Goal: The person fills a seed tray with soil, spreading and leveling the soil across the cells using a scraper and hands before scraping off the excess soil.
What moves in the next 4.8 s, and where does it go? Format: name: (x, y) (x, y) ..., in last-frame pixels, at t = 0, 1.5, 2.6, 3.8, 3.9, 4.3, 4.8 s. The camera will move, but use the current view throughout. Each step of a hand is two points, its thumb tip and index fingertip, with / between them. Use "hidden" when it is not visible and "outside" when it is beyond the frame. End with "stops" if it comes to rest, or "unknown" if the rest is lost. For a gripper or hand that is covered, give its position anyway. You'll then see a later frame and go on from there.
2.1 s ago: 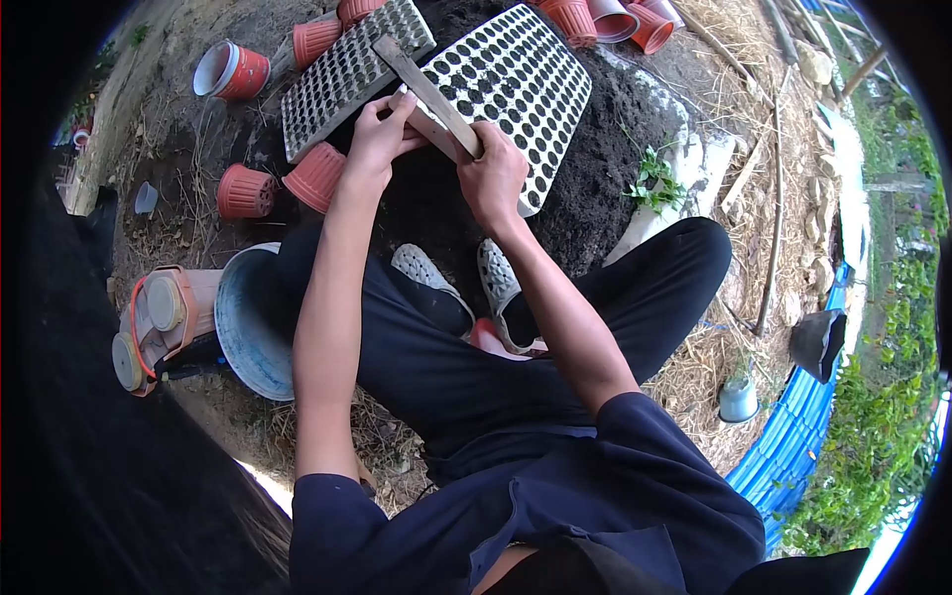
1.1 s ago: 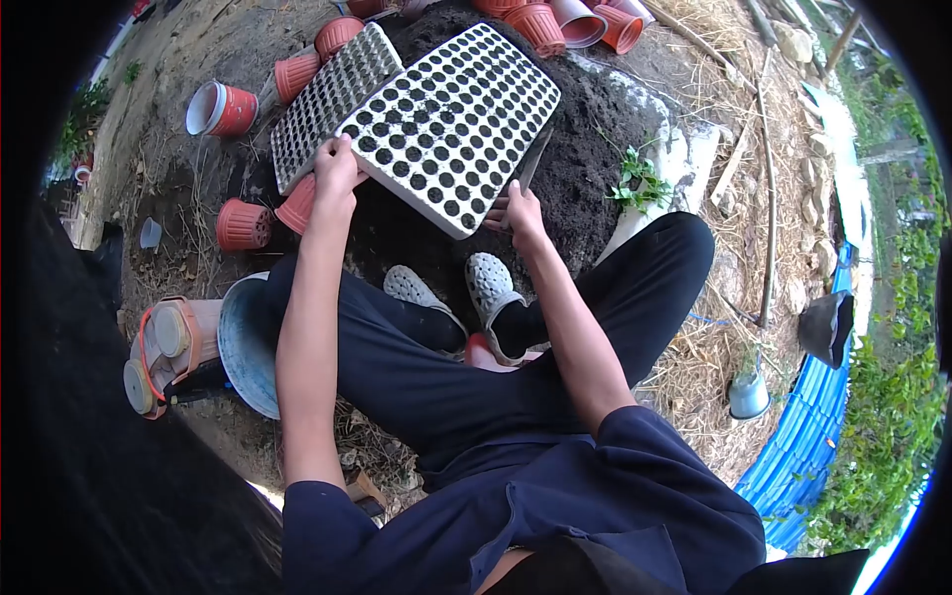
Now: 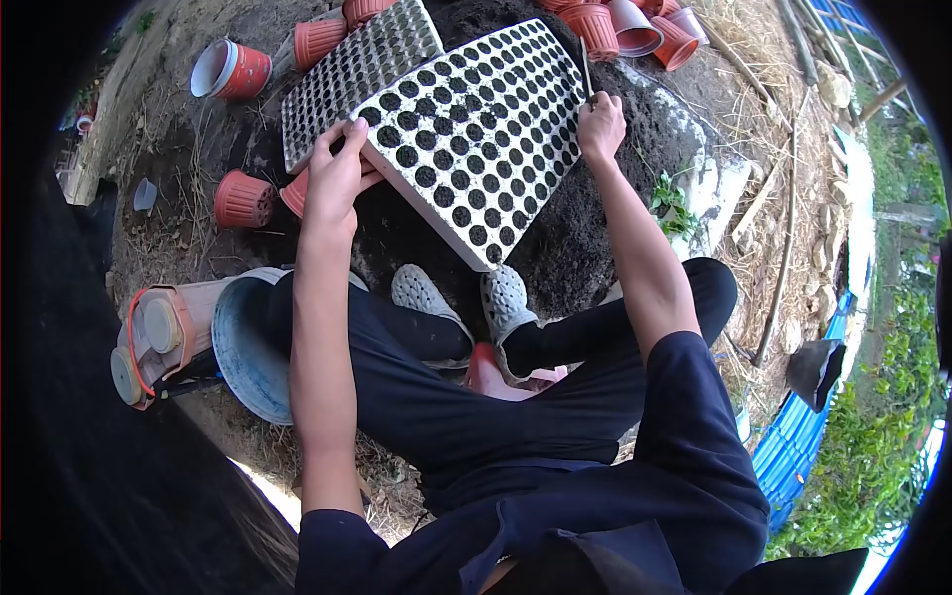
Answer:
white foam seed tray with round cells: (476, 134) (497, 139) (527, 109) (536, 85) (540, 84) (523, 76) (531, 74)
flat wooden scraper stick: (586, 74) (572, 191) (637, 123) (609, 160) (598, 192) (542, 197) (506, 197)
left hand: (360, 120)/(358, 124) (373, 138)/(380, 139) (561, 223)/(552, 165) (515, 154)/(497, 104) (507, 152)/(489, 102) (492, 147)/(469, 96) (498, 145)/(472, 96)
right hand: (587, 104)/(592, 103) (570, 172)/(557, 177) (601, 106)/(617, 114) (596, 167)/(596, 169) (582, 197)/(585, 199) (527, 208)/(527, 208) (508, 188)/(502, 189)

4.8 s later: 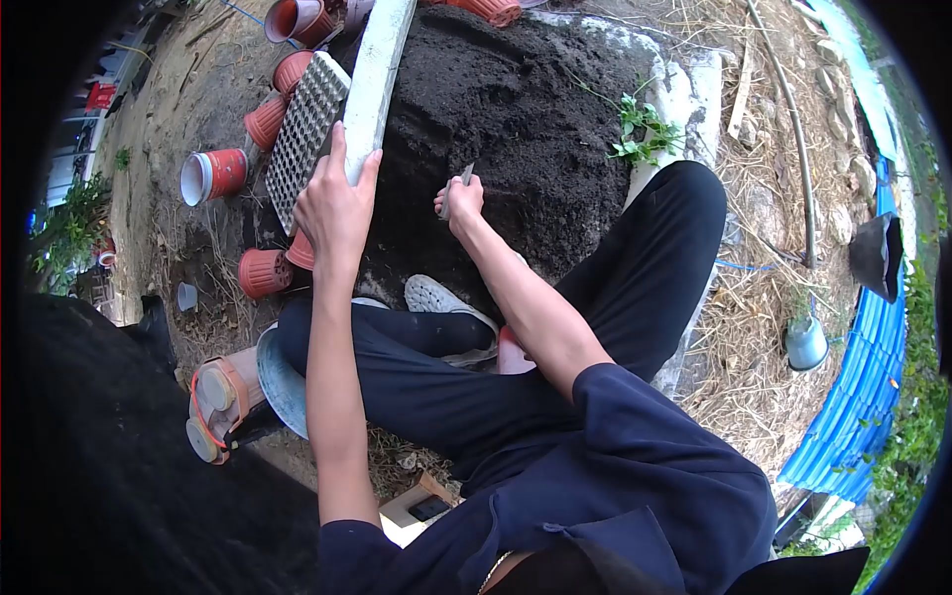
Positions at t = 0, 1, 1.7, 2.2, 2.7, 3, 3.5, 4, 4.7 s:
white foam seed tray with round cells: (372, 83) (370, 125) (355, 129) (351, 128) (355, 129) (355, 132) (354, 125) (351, 125) hidden
flat wooden scraper stick: (461, 184) (486, 120) (430, 158) (380, 132) (364, 146) (412, 149) (455, 105) (390, 89) (364, 135)
left hand: (374, 153)/(339, 127) (364, 162)/(324, 152) (346, 169)/(312, 163) stops
right hand: (458, 176)/(455, 179) (482, 142)/(487, 136) (426, 165)/(432, 163) (390, 194)/(397, 156) (390, 222)/(389, 175) (441, 204)/(439, 172) (451, 133)/(455, 119) (389, 133)/(396, 116) (391, 199)/(385, 150)

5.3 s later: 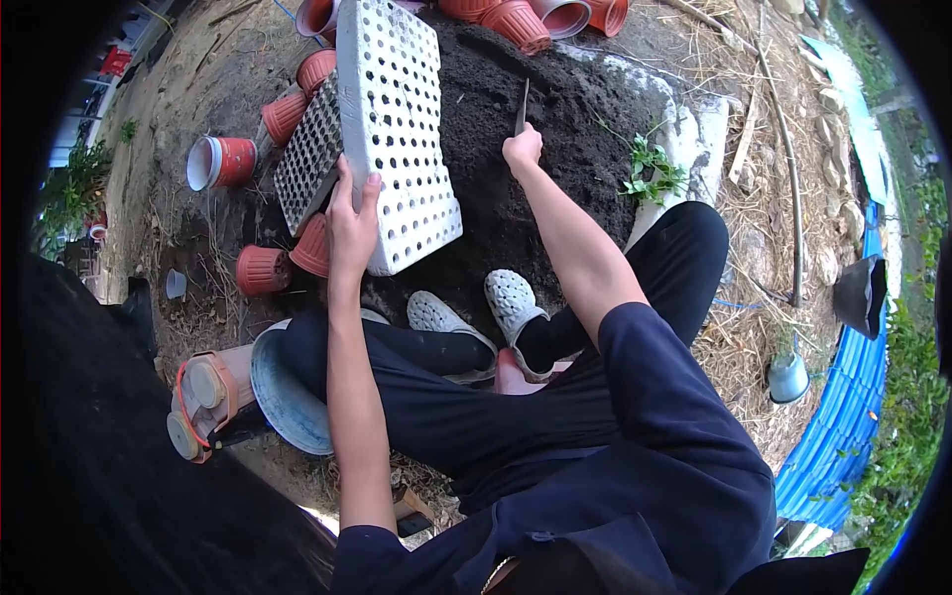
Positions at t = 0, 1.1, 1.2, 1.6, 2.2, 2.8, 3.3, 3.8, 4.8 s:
flat wooden scraper stick: (522, 112) (392, 60) (389, 62) (399, 88) (507, 114) (461, 96) (443, 64) (422, 35) (437, 83)
right hand: (513, 140)/(520, 126) (387, 115)/(402, 87) (388, 126)/(402, 92) (425, 162)/(427, 116) (507, 137)/(509, 124) (458, 112)/(457, 107) (438, 83)/(444, 74) (417, 64)/(426, 52) (442, 121)/(450, 94)

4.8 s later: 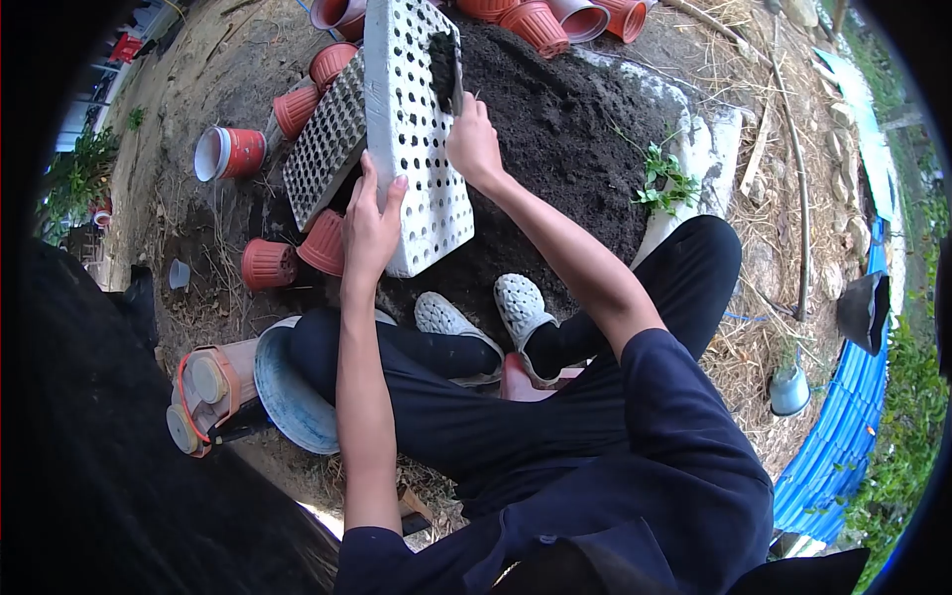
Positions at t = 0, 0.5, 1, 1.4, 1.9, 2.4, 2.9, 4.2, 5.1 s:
flat wooden scraper stick: (457, 83) (484, 73) (470, 48) (459, 37) (422, 16) (413, 10) (410, 33) (460, 98) (424, 48)
left hand: (402, 177)/(366, 156) (401, 176)/(366, 154) (403, 176)/(367, 154) (403, 176)/(367, 154) (404, 176)/(366, 153) (406, 176)/(367, 152) (408, 175)/(367, 151) (413, 173)/(375, 148) (421, 175)/(379, 151)
right hand: (461, 122)/(470, 94) (489, 92)/(487, 80) (472, 68)/(473, 61) (449, 75)/(462, 57) (405, 75)/(432, 33) (409, 65)/(428, 21) (416, 119)/(430, 63) (457, 113)/(462, 104) (420, 112)/(437, 69)

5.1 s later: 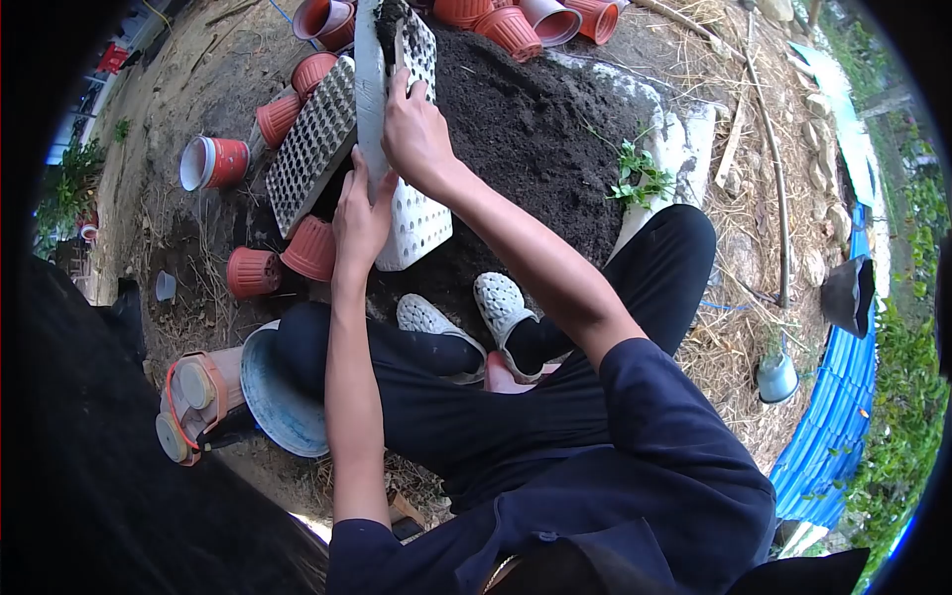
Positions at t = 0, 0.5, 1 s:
flat wooden scraper stick: (399, 54) (433, 120) (493, 157)
right hand: (395, 114)/(412, 73) (434, 166)/(448, 127) (488, 183)/(498, 170)

